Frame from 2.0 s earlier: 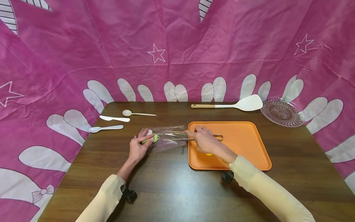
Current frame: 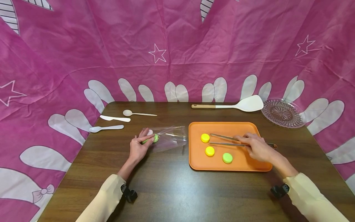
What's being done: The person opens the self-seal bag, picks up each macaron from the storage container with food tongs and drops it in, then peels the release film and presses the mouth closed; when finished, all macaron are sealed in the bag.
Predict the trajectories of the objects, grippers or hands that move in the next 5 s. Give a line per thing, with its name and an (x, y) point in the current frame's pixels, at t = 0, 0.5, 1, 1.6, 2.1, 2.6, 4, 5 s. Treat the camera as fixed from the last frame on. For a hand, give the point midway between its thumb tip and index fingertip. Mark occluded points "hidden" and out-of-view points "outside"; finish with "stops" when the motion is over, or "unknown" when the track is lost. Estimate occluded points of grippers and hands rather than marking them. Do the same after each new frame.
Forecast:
metal food tongs: (242, 142) (240, 141) (239, 141) (239, 142) (239, 141) (235, 139) (216, 136) (195, 138)
yellow macaron: (205, 138) (205, 138) (205, 138) (205, 138) (205, 137) (201, 135) (183, 136) (164, 141)
right hand: (238, 143) (236, 142) (235, 142) (235, 142) (235, 141) (232, 139) (213, 137) (193, 138)

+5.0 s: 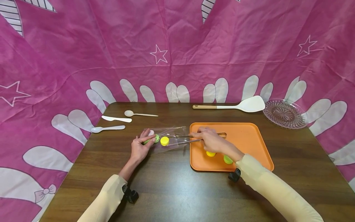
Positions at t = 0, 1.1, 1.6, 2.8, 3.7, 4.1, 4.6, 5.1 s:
metal food tongs: (196, 138) (185, 139) (183, 140) (204, 139) (224, 140) (233, 143) (247, 147) (258, 152)
yellow macaron: (165, 141) (155, 146) stops
right hand: (194, 138) (181, 141) (179, 142) (200, 139) (221, 141) (229, 143) (242, 147) (253, 152)

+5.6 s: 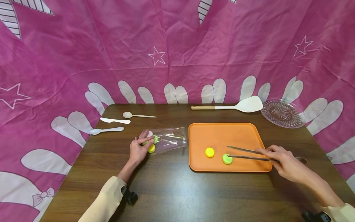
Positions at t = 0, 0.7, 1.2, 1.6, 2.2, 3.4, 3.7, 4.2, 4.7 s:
metal food tongs: (265, 156) (272, 162) (268, 163) (267, 162) (268, 162) (263, 154) (254, 150) (240, 143) (223, 138)
green macaron: (227, 159) (227, 159) (227, 159) (226, 159) (227, 158) (223, 149) (217, 147) (205, 141) (189, 138)
right hand: (261, 157) (267, 162) (263, 162) (262, 162) (262, 162) (258, 154) (251, 150) (238, 143) (221, 137)

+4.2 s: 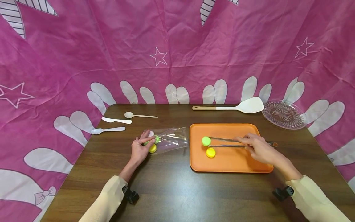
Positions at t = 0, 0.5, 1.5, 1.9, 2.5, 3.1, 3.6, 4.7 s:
metal food tongs: (241, 144) (224, 138) (195, 138) (190, 139) (189, 140) (207, 139) (224, 144) (253, 154)
green macaron: (206, 141) (190, 138) (165, 143) (161, 144) stops
right hand: (239, 143) (222, 138) (193, 140) (187, 141) (186, 141) (204, 139) (220, 144) (247, 154)

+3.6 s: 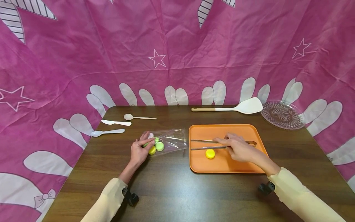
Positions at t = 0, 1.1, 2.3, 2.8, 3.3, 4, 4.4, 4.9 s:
metal food tongs: (224, 144) (253, 154) (244, 155) (236, 152) (234, 152) (227, 146) (212, 141) (196, 139)
yellow macaron: (210, 154) (210, 154) (209, 153) (202, 150) (201, 150) (195, 143) (181, 140) (167, 139)
right hand: (219, 144) (246, 155) (239, 155) (232, 152) (229, 152) (222, 145) (207, 141) (191, 139)

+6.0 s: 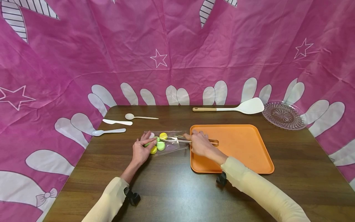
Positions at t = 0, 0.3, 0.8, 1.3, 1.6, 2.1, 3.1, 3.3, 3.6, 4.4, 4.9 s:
metal food tongs: (189, 141) (190, 141) (195, 140) (220, 143) (230, 142) (261, 150) (290, 163) (290, 164) (291, 166) (292, 168) (292, 168)
right hand: (185, 140) (185, 140) (191, 140) (213, 143) (225, 142) (256, 147) (291, 159) (292, 160) (290, 160) (256, 157) (174, 160)

